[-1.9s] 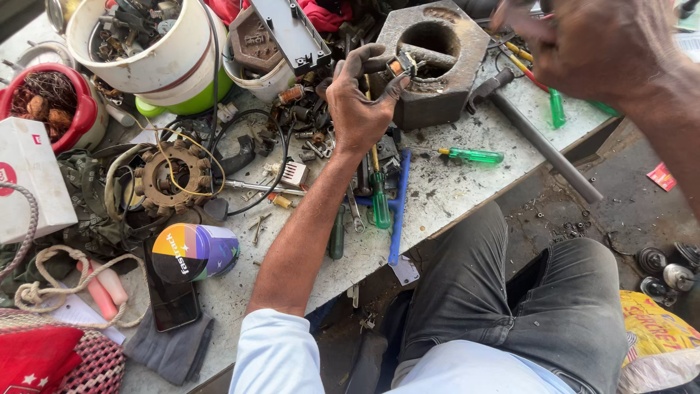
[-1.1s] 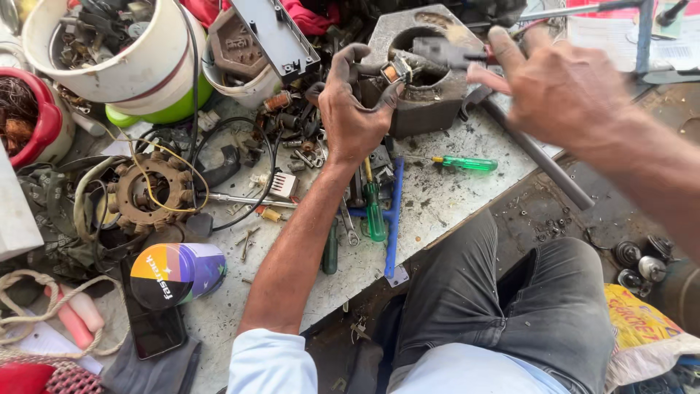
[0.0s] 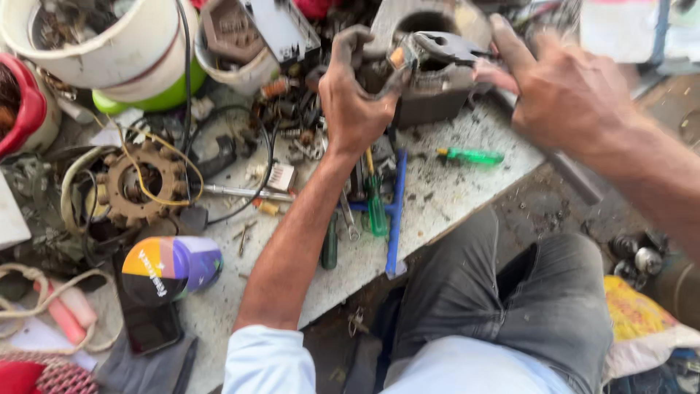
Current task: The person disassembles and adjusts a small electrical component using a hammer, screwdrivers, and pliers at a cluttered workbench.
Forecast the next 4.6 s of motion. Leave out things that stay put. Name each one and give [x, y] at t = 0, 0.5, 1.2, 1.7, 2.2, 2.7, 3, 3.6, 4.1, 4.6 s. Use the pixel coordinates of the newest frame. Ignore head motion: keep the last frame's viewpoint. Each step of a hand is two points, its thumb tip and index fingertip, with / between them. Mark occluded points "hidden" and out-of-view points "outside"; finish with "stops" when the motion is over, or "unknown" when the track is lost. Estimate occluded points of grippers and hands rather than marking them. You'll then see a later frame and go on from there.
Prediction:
pliers with pink handles: [472, 59] [477, 54] [482, 47] [497, 48] [496, 128] [491, 162] [497, 187] [465, 191] [463, 192] [468, 186]
left hand: [406, 70]/[374, 38] [402, 75]/[361, 60] [410, 64]/[366, 50] [408, 74]/[369, 57] [399, 74]/[401, 36] [400, 76]/[398, 41] [406, 82]/[398, 45] [401, 79]/[394, 44] [396, 74]/[391, 51] [393, 72]/[386, 49]
right hand: [509, 71]/[512, 56] [511, 75]/[531, 61] [516, 70]/[552, 52] [513, 84]/[516, 82] [484, 166]/[474, 151] [483, 198]/[478, 187] [493, 214]/[493, 182] [478, 228]/[484, 170] [478, 232]/[473, 174] [483, 227]/[494, 170]

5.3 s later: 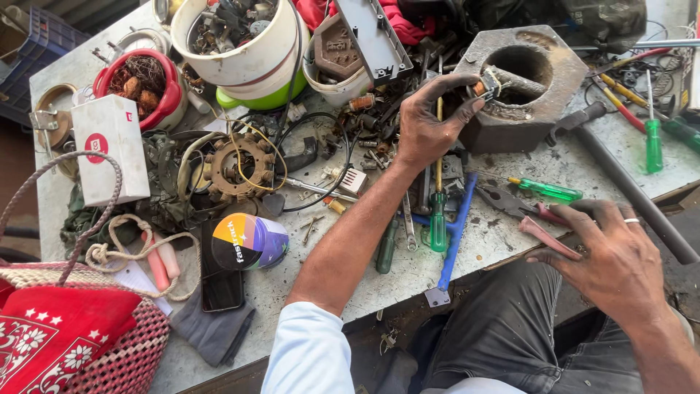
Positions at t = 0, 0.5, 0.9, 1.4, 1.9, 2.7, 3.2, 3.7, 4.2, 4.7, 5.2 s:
small electrical component with copper coil: [486, 86] [469, 78] [478, 76] [478, 74] [476, 81] [472, 81] [472, 81] [472, 81] [472, 81] [472, 81] [472, 73]
long dark metal chisel: [424, 181] [424, 181] [424, 181] [424, 181] [424, 181] [424, 181] [431, 143] [426, 148] [406, 93] [406, 68] [417, 10]
left hand: [478, 106]/[474, 83] [468, 98]/[459, 75] [475, 96]/[467, 74] [475, 95]/[465, 71] [469, 95]/[460, 61] [425, 107]/[423, 94] [430, 175]/[408, 179] [405, 177]/[393, 162] [385, 61]/[379, 46] [416, 64]/[396, 47] [419, 5]/outside
right hand: [533, 261]/[558, 210] [539, 267]/[555, 212] [542, 261]/[555, 209] [543, 264]/[559, 209] [566, 274]/[599, 219] [673, 267]/outside [664, 288]/outside [642, 282]/[688, 250] [614, 281]/[653, 244] [594, 215]/[619, 166] [488, 89]/[469, 46]

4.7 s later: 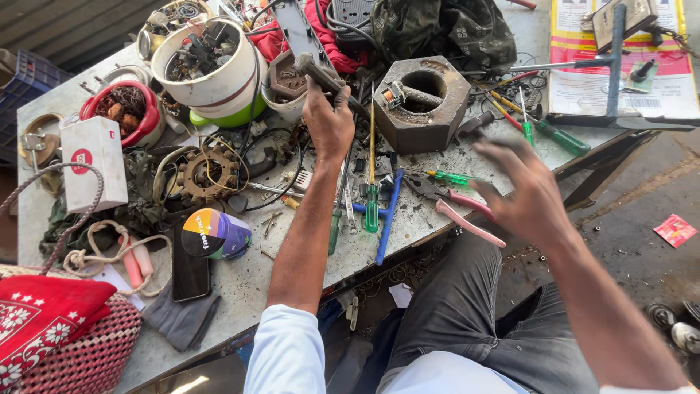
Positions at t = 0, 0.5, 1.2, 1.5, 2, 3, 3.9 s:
small electrical component with copper coil: [393, 95] [391, 93] [414, 79] [414, 80] [411, 81] [411, 82] hidden
long dark metal chisel: [334, 88] [315, 41] [344, 27] [360, 24] [365, 22] [402, 17] outside
left hand: [346, 86]/[330, 75] [329, 43]/[303, 11] [371, 32]/[351, 3] [382, 33]/[362, 5] [387, 32]/[372, 8] [409, 24]/outside [421, 12]/outside
right hand: [470, 185]/[476, 146] [402, 103]/[383, 73] [417, 90]/[419, 59] [414, 90]/[427, 48] [411, 91]/[423, 50] [414, 94]/[428, 56] [411, 93]/[414, 67]

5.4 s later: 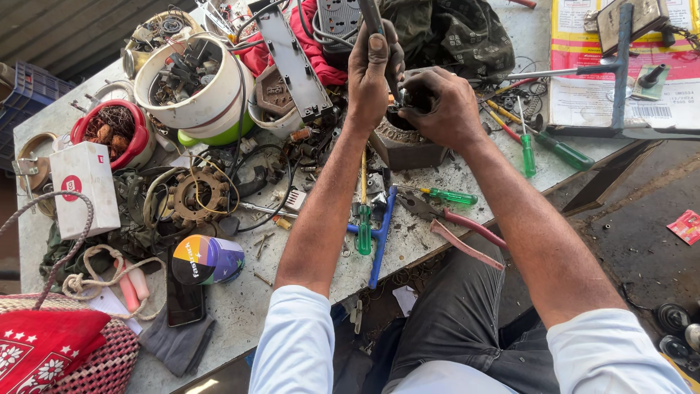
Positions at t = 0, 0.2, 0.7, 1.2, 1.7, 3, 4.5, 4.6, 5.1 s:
claw hammer with dark handle: hidden hidden hidden hidden hidden [494, 175] [531, 86] [521, 61] outside
long dark metal chisel: [378, 38] [385, 40] [387, 31] [395, 34] [393, 35] [376, 32] [374, 23] stops
left hand: [376, 41]/[396, 36] [381, 43]/[397, 21] [399, 19]/[405, 38] [416, 26]/[412, 42] [415, 22]/[408, 45] [398, 26]/[391, 56] [412, 23]/[385, 50] stops
right hand: [400, 114]/[407, 83] [404, 109]/[408, 78] [401, 107]/[414, 72] [398, 107]/[414, 74] [400, 108]/[413, 77] [508, 209]/[523, 184] [556, 137]/[558, 82] [556, 121]/[555, 62] [530, 14]/outside

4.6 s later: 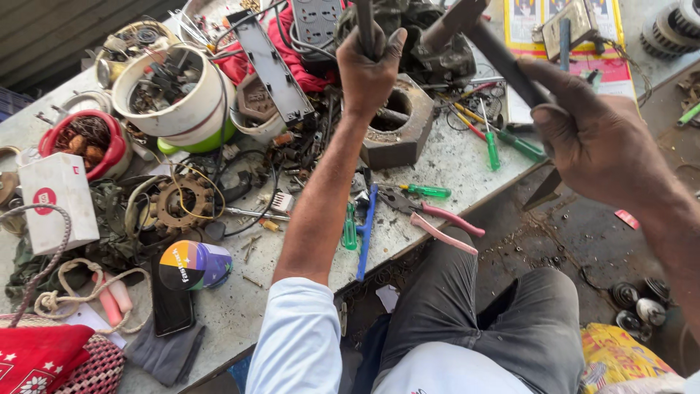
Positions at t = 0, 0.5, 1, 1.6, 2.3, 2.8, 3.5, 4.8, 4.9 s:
small electrical component with copper coil: [393, 106] [393, 106] [393, 106] [393, 106] [393, 106] [393, 106] [396, 107] [376, 189] [373, 190]
claw hammer with dark handle: [503, 63] [498, 1] hidden hidden [537, 71] [478, 156] [492, 176] stops
long dark metal chisel: [366, 31] [362, 29] [366, 33] [368, 49] [361, 35] [339, 63] [344, 144] [332, 166] [332, 166]
left hand: [400, 33]/[378, 57] [395, 35]/[376, 59] [398, 34]/[378, 58] [404, 55]/[389, 75] [401, 39]/[381, 62] [365, 75]/[346, 95] [341, 169]/[323, 161] [371, 196]/[367, 176] [369, 197]/[365, 176]
right hand: [533, 115]/[530, 65] [512, 24]/outside [515, 19]/[507, 13] [512, 23]/[510, 2] [570, 127]/[583, 79] [491, 186]/[492, 161] [397, 132]/[409, 111] [383, 202]/[384, 175] [382, 204]/[384, 180]

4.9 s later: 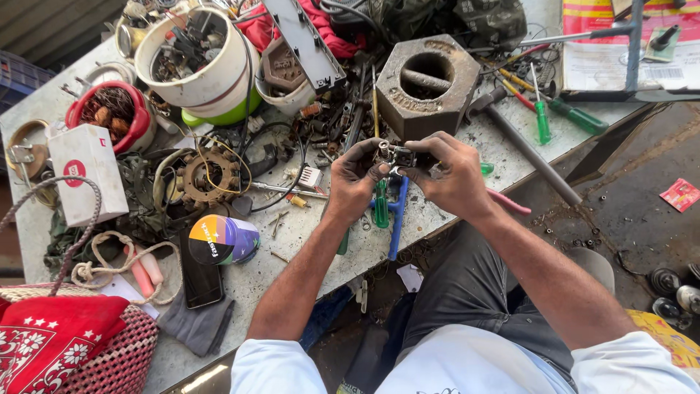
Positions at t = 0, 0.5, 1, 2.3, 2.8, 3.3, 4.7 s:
small electrical component with copper coil: [396, 155] [397, 162] [413, 172] [412, 185] [411, 182] [410, 185] [387, 165]
left hand: [388, 166]/[384, 144] [389, 174]/[386, 152] [404, 188]/[405, 166] [413, 209]/[411, 188] [411, 197]/[405, 182] [405, 192]/[404, 179] [396, 182]/[392, 158]
right hand: [403, 172]/[407, 145] [401, 182]/[407, 155] [416, 198]/[427, 168] [412, 209]/[430, 190] [417, 201]/[435, 183] [411, 206]/[432, 191] [403, 186]/[402, 169]

